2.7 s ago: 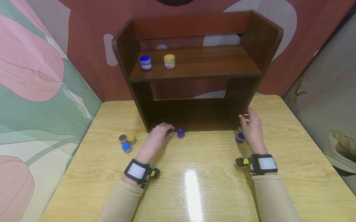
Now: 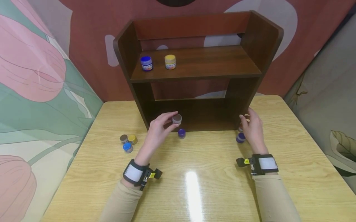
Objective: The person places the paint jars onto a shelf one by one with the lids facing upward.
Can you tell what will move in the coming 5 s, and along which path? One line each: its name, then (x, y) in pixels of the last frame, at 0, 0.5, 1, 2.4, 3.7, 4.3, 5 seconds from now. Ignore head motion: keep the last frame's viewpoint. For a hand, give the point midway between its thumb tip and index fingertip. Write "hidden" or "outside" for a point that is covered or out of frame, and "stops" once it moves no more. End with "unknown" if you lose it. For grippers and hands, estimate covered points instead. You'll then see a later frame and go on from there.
brown-lidded paint jar: (177, 120) (177, 119) (177, 118) (180, 109) (187, 85) (192, 78) hidden
left hand: (179, 119) (180, 118) (180, 117) (183, 108) (190, 84) (195, 77) unknown

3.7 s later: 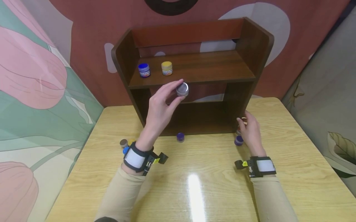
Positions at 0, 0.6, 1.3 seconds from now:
brown-lidded paint jar: (182, 90) (188, 83) hidden
left hand: (185, 89) (190, 82) unknown

